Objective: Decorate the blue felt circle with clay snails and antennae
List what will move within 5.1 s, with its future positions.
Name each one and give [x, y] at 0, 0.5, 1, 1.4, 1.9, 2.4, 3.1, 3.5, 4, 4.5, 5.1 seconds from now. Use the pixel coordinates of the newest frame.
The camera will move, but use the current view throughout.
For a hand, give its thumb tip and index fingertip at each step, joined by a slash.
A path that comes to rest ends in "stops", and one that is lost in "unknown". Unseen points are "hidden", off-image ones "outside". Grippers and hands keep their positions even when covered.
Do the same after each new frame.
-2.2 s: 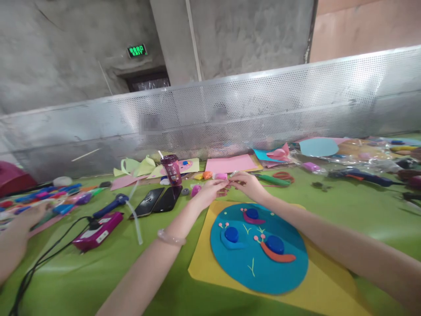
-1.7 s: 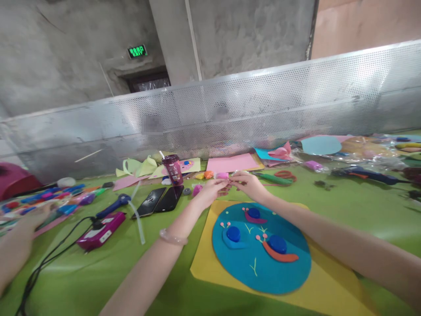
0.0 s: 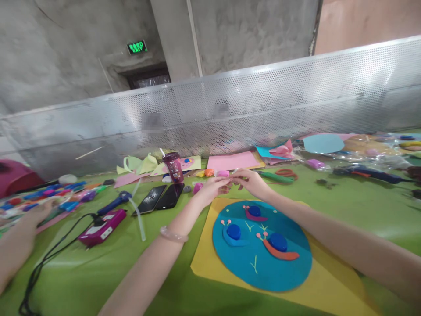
right hand: [233, 179]/[227, 178] [232, 178]/[232, 179] [233, 179]/[233, 181] [235, 180]/[234, 180] [236, 182]/[234, 179] [234, 180]/[233, 181] [235, 181]/[234, 179] [233, 180]/[234, 180] [231, 188]/[233, 188] [228, 206]/[227, 207] [225, 200]/[226, 202]

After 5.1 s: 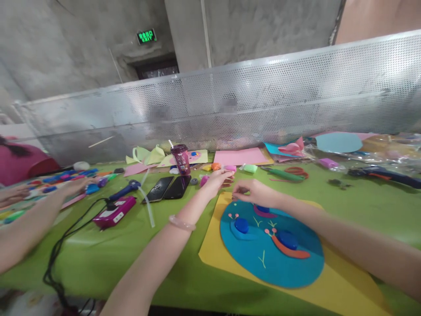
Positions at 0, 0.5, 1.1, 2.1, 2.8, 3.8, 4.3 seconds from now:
left hand: [234, 173]/[233, 174] [235, 173]/[234, 175] [237, 176]/[235, 177] [238, 178]/[237, 179] [239, 179]/[237, 180] [241, 179]/[237, 181] [242, 180]/[239, 181]

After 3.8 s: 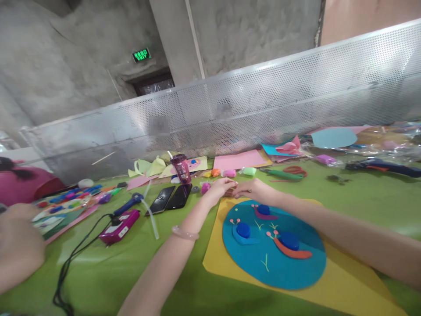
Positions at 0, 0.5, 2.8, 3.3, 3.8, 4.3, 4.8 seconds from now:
left hand: [240, 183]/[237, 185] [241, 184]/[238, 185] [241, 194]/[244, 194] [241, 197]/[245, 193] [240, 196]/[246, 193] [234, 184]/[234, 185] [234, 185]/[234, 186]
right hand: [236, 194]/[233, 197] [236, 195]/[234, 202] [236, 206]/[233, 213] [236, 204]/[235, 212] [235, 200]/[235, 204] [234, 205]/[234, 210] [232, 208]/[233, 211]

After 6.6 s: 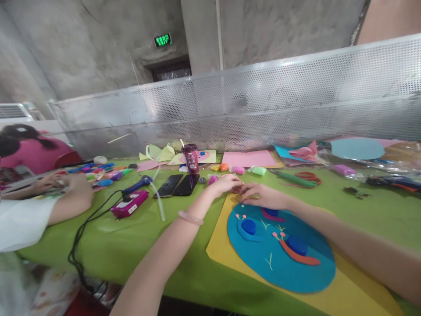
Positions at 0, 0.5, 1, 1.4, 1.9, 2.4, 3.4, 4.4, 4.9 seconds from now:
left hand: [244, 184]/[244, 185] [244, 184]/[244, 186] [243, 184]/[243, 186] [243, 185]/[244, 186] [243, 184]/[243, 186] [244, 184]/[243, 185] [248, 182]/[248, 182] [248, 178]/[250, 178] [249, 177]/[251, 179]
right hand: [243, 203]/[240, 205] [241, 205]/[241, 207] [241, 202]/[240, 205] [244, 198]/[241, 206] [245, 201]/[242, 208] [245, 201]/[241, 207] [250, 180]/[248, 183] [251, 178]/[246, 179] [252, 178]/[248, 179]

